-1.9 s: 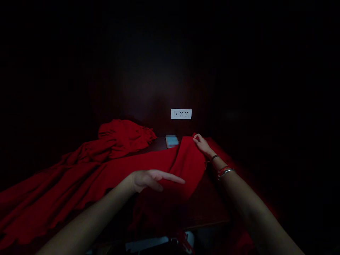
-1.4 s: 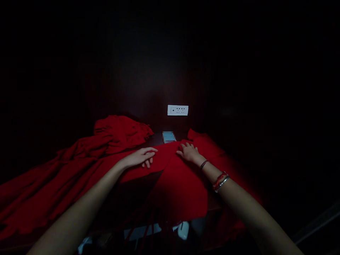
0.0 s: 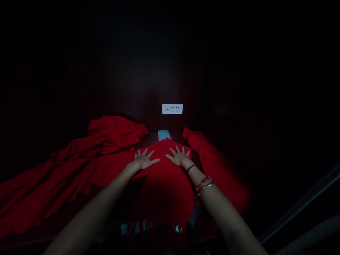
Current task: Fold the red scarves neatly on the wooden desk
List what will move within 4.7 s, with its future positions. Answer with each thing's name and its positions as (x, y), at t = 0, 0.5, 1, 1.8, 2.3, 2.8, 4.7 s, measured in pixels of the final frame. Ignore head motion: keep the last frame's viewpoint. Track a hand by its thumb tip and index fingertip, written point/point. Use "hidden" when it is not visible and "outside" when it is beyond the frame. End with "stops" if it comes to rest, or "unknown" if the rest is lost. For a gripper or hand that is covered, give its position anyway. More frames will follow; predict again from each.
red fringed scarf: (158, 171) (153, 170) (151, 169) (166, 166) (179, 170) (173, 173) (173, 174)
left hand: (160, 160)/(153, 151) (92, 147)/(85, 143) (69, 178)/(63, 172) (171, 143)/(161, 126) (173, 141)/(178, 134) (159, 145)/(162, 141) (152, 157)/(153, 148)

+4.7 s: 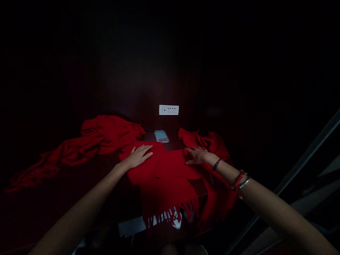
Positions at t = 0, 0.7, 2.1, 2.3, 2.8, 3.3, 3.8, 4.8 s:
red fringed scarf: (171, 172) (169, 173) (172, 172) (172, 173) (171, 172) (167, 170) (166, 172) (164, 172)
left hand: (151, 156)/(151, 148) (144, 146)/(147, 142) (140, 154)/(138, 150) (143, 153)/(139, 148) (152, 153)/(152, 145) (143, 168)/(151, 161) (136, 161)/(139, 162) (151, 152)/(146, 146)

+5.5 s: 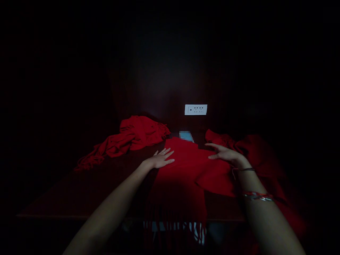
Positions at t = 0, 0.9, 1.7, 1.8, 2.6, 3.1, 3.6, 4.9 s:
red fringed scarf: (189, 176) (181, 175) (179, 176) (180, 176) (180, 177) (183, 177) (193, 173) (183, 175)
left hand: (174, 160)/(174, 152) (173, 174)/(175, 156) (176, 161)/(177, 154) (177, 162)/(177, 153) (178, 168)/(176, 154) (177, 167)/(175, 154) unknown
right hand: (208, 158)/(205, 145) (195, 174)/(191, 157) (199, 182)/(197, 184) (200, 182)/(200, 186) (186, 171)/(188, 158) (244, 165)/(255, 147) (245, 112)/(243, 105) (194, 153)/(190, 149)

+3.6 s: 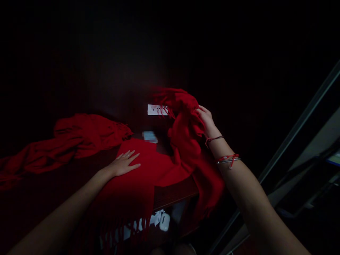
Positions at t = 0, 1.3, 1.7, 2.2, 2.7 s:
red fringed scarf: (157, 169) (147, 173) stops
right hand: (193, 113)/(192, 109) (158, 151)/(153, 147) (144, 160)/(143, 152) (155, 148)/(150, 143) (154, 154)/(151, 145)

